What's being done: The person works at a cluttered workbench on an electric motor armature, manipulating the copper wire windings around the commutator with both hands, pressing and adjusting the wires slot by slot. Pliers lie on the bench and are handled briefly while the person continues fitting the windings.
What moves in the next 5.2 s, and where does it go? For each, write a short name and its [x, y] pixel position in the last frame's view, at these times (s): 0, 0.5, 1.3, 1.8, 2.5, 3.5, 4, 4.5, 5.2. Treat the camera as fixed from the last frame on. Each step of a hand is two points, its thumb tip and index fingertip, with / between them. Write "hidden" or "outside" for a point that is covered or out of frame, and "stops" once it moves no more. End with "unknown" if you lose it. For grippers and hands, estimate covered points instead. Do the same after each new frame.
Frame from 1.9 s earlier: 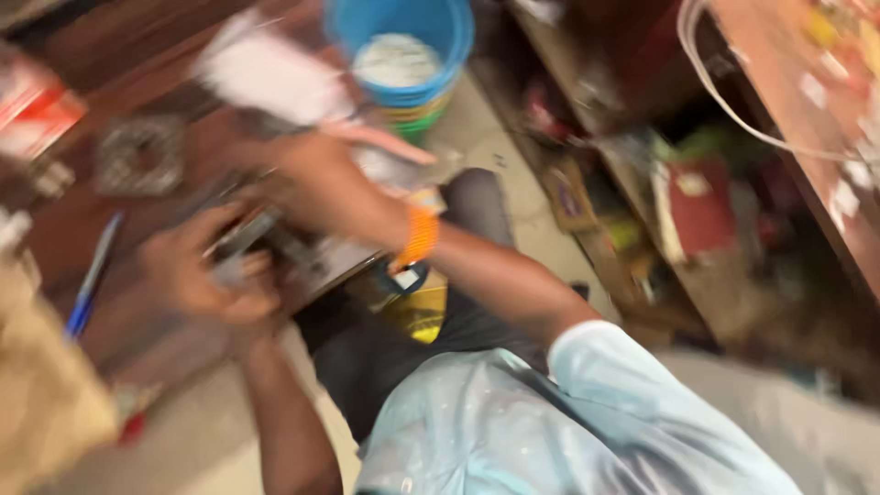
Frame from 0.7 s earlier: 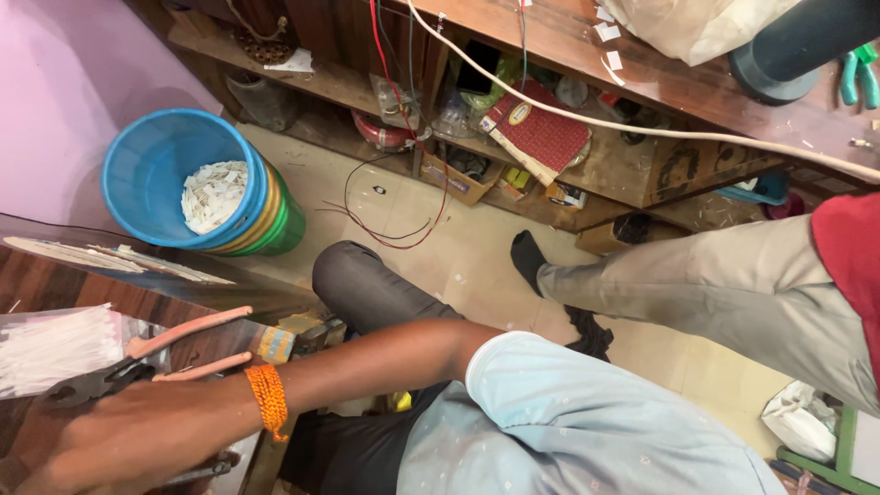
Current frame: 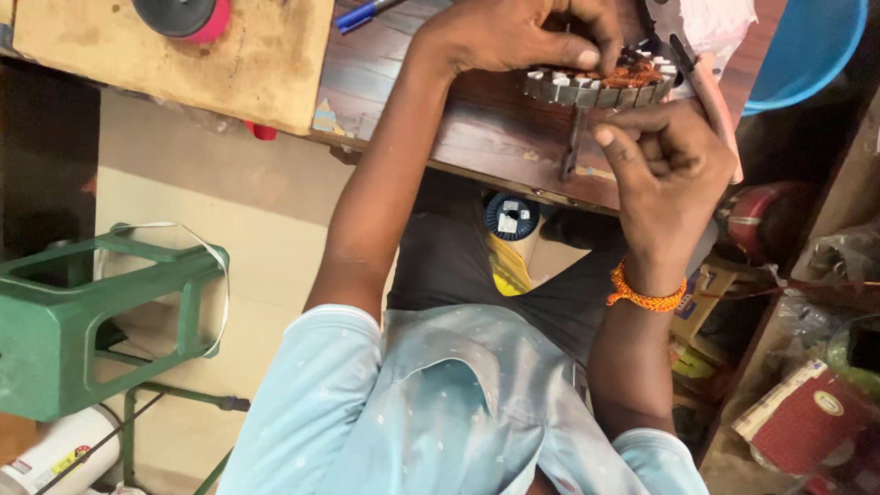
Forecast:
copper-wound motor armature with shaft: [600, 83] [648, 40] [682, 57] [714, 37] [878, 24] [857, 34] [870, 59] outside [839, 58]
left hand: [592, 73]/[603, 71] [636, 89]/[627, 15] [702, 87]/[693, 16] [727, 18]/outside [845, 76]/outside outside outside [845, 130]/outside outside
right hand: [597, 122]/[613, 125] [631, 130]/[637, 127] [740, 30]/[763, 24] [787, 29]/[823, 38] [785, 127]/[798, 123] outside [846, 105]/[867, 103] [834, 157]/[851, 158] outside

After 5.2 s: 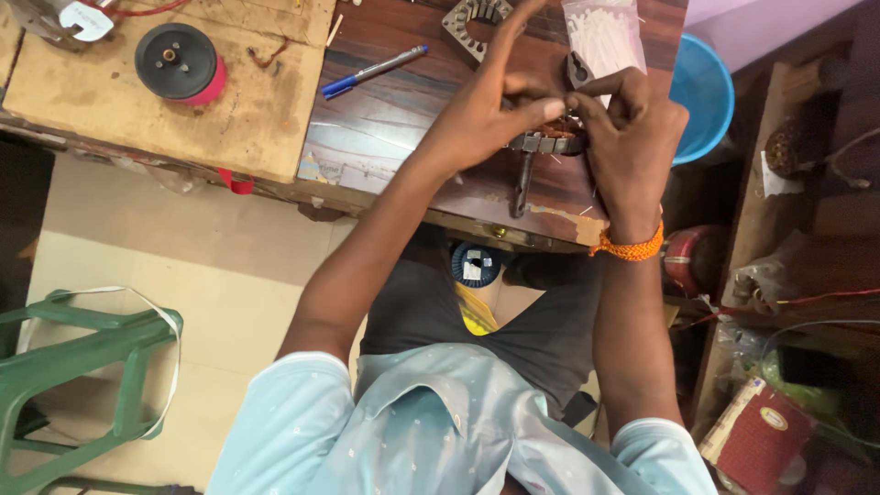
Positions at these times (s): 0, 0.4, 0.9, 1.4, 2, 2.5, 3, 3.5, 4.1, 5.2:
copper-wound motor armature with shaft: [545, 140] [537, 131] [558, 137] [542, 148] [534, 139] [542, 142] [538, 149] [535, 134] [533, 137] [524, 152]
left hand: [559, 114]/[535, 2] [557, 126]/[572, 1] [551, 166]/[577, 110] [540, 169]/[550, 136] [563, 125]/[576, 3] [537, 153]/[562, 100] [537, 170]/[533, 140] [556, 116]/[552, 5] [531, 135]/[556, 101] [534, 133]/[523, 66]
right hand: [577, 95]/[595, 96] [561, 126]/[577, 126] [556, 186]/[562, 183] [578, 142]/[585, 136] [577, 114]/[592, 114] [528, 182]/[539, 182] [580, 161]/[586, 159] [570, 84]/[597, 89] [530, 169]/[538, 170] [549, 108]/[564, 112]

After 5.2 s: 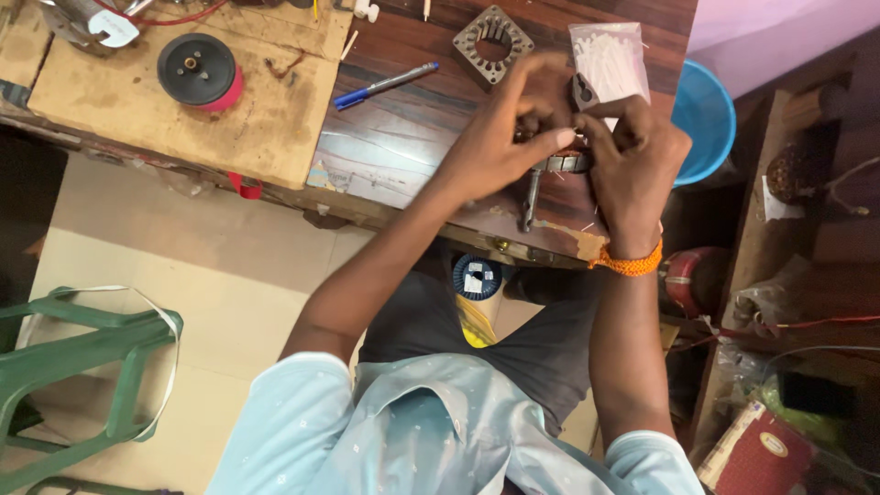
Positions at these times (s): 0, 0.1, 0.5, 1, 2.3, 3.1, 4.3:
copper-wound motor armature with shaft: [557, 158] [551, 159] [541, 157] [541, 165] [529, 164] [542, 179] [536, 159]
left hand: [569, 138]/[560, 71] [576, 130]/[573, 43] [542, 152]/[572, 80] [544, 190]/[553, 155] [542, 162]/[557, 57] [535, 198]/[538, 172] [536, 157]/[559, 72]
right hand: [583, 115]/[599, 119] [586, 107]/[610, 119] [541, 178]/[553, 181] [565, 208]/[572, 207] [550, 176]/[561, 175] [587, 190]/[590, 188] [538, 177]/[547, 181]

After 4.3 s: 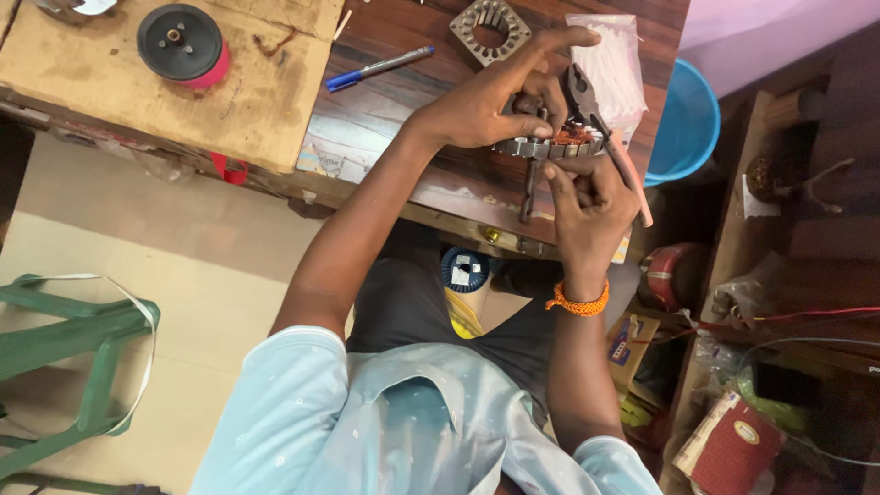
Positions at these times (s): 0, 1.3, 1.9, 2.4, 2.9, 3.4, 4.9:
copper-wound motor armature with shaft: [550, 143] [549, 147] [551, 125] [551, 120] [555, 119] [581, 116] [569, 119]
left hand: [549, 141]/[582, 49] [546, 168]/[553, 134] [584, 103]/outside [563, 122]/outside [552, 117]/[585, 13] [575, 142]/[586, 95] [565, 143]/[568, 106]
right hand: [551, 163]/[560, 167] [585, 136]/[594, 137] [592, 81]/[614, 86] [553, 139]/[564, 138] [540, 147]/[550, 147] [574, 173]/[581, 168] [597, 99]/[607, 94]

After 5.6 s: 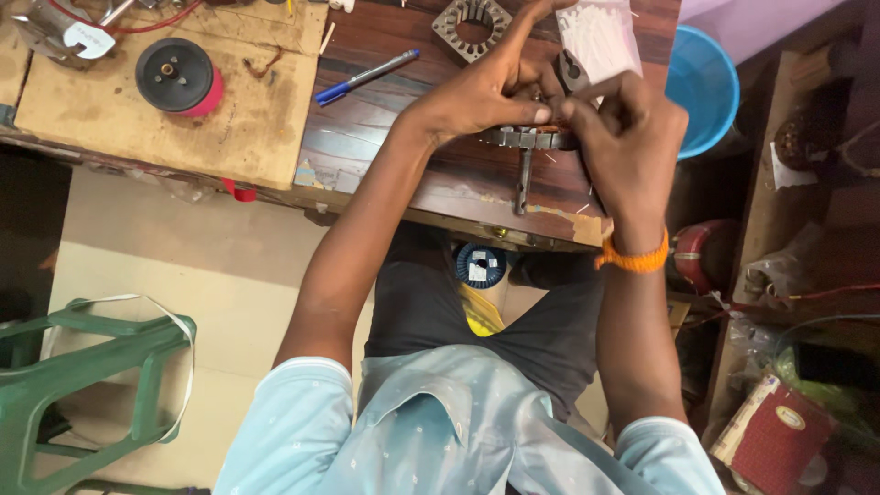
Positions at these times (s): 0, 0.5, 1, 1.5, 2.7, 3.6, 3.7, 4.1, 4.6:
copper-wound motor armature with shaft: [531, 136] [544, 129] [552, 130] [540, 132] [551, 127] [544, 131] [546, 125] [545, 123] [525, 117]
left hand: [550, 117]/outside [526, 141]/[550, 61] [544, 156]/[548, 115] [544, 151]/[538, 117] [540, 155]/[574, 96] [562, 152]/[546, 75] [547, 117]/[543, 5] [559, 105]/outside [537, 102]/outside
right hand: [567, 103]/[586, 104] [531, 169]/[537, 165] [569, 172]/[574, 168] [584, 120]/[590, 113] [536, 186]/[546, 189] [576, 106]/[579, 92] [561, 101]/[570, 83] [581, 87]/[600, 86] [597, 123]/[607, 110]

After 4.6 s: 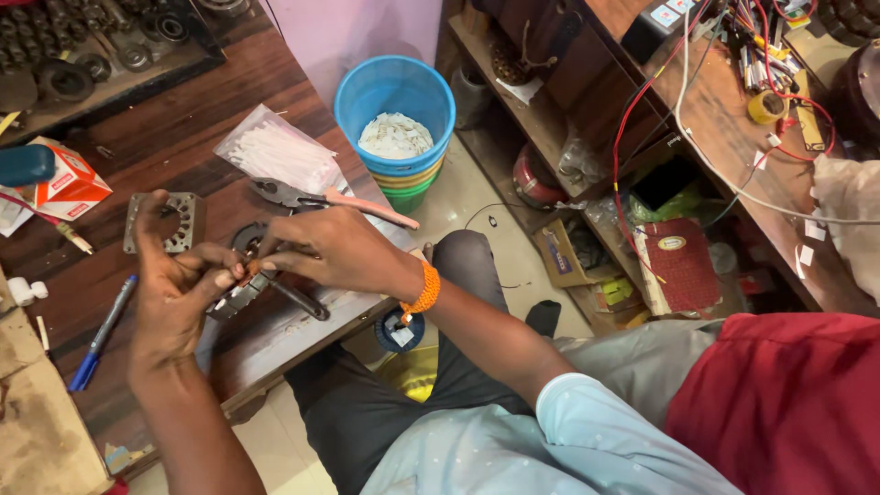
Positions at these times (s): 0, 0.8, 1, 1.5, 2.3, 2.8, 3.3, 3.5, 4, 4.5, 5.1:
copper-wound motor armature with shaft: [242, 285] [256, 243] [251, 244] [261, 238] [271, 229] [239, 243] [247, 240] [243, 240] [258, 242] [248, 249] [263, 238]
left hand: [237, 272]/[166, 194] [250, 239]/[172, 183] [255, 264]/[222, 216] [277, 256]/[244, 234] [270, 198]/[162, 134] [241, 241]/[151, 167] [245, 237]/[203, 181] [258, 253]/[221, 209] [279, 256]/[244, 234] [263, 263]/[229, 240] [250, 201]/[138, 141]
right hand: [271, 267]/[271, 252] [296, 271]/[304, 266] [314, 281]/[324, 279] [305, 226]/[300, 221] [256, 180]/[271, 171] [272, 255]/[278, 250] [287, 255]/[291, 252] [304, 261]/[309, 257] [316, 225]/[315, 220] [271, 213]/[271, 207] [230, 189]/[245, 177]

